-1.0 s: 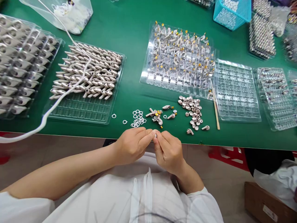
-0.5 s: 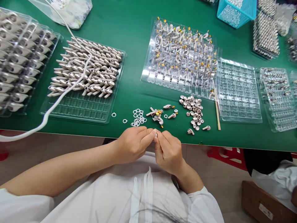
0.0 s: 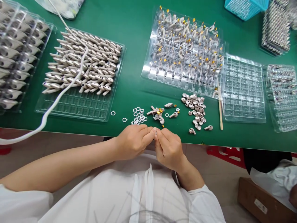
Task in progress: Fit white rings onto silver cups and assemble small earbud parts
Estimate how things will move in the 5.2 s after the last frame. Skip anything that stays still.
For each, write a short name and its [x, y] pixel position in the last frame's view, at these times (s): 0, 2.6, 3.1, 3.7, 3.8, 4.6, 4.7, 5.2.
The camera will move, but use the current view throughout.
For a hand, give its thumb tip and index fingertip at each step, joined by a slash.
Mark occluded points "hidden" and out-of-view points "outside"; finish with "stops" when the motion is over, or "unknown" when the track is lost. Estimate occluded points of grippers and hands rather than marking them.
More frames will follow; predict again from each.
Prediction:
silver earbud stem shell: [156, 133] hidden [64, 91] stops
silver earbud stem shell: [192, 131] [193, 132] [187, 133] [159, 140] [159, 139] [159, 135] stops
silver earbud cup with yellow flex tab: hidden hidden [106, 122] [156, 142] [156, 141] [156, 135] [156, 136] [158, 137]
right hand: [157, 137]/[152, 135] [202, 136]/[200, 130] [191, 135]/[191, 135] [159, 141]/[157, 139] [160, 140]/[158, 138] [161, 138]/[159, 134] [160, 138]/[159, 135] [160, 139]/[162, 136]

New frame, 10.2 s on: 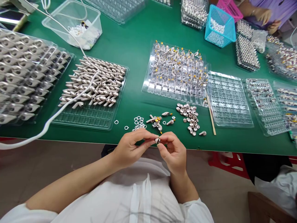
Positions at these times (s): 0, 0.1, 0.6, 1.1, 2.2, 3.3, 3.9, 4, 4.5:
left hand: [154, 141]/[158, 140] [154, 143]/[158, 140] [156, 145]/[159, 141] [153, 141]/[157, 138] [152, 139]/[156, 134] [154, 140]/[160, 137] [156, 144]/[158, 143] stops

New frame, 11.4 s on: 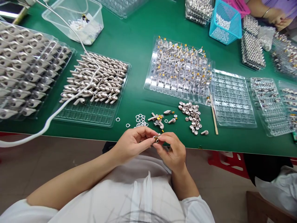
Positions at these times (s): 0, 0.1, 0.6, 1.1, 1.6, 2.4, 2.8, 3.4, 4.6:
silver earbud cup with yellow flex tab: [155, 138] [155, 138] [153, 139] [152, 141] [151, 143] [155, 136] [156, 136] [156, 143] [154, 143]
left hand: [157, 140]/[158, 138] [158, 140]/[158, 138] [155, 140]/[155, 138] [151, 140]/[154, 139] [149, 142]/[152, 141] [156, 138]/[157, 135] [155, 139]/[157, 135] [156, 139]/[159, 137] [154, 138]/[155, 137]
right hand: [156, 145]/[158, 140] [156, 145]/[159, 139] [156, 145]/[157, 140] [154, 146]/[155, 140] [153, 147]/[154, 142] [157, 141]/[158, 137] [159, 140]/[159, 136] [163, 140]/[162, 137] [160, 143]/[159, 139]

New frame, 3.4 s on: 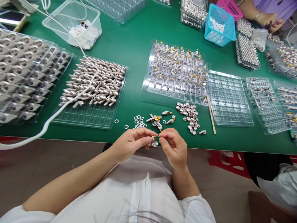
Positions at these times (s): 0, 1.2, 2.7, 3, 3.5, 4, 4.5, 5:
silver earbud cup with yellow flex tab: [155, 144] [152, 143] [156, 143] [156, 143] [156, 141] [155, 139] [157, 138] [157, 143]

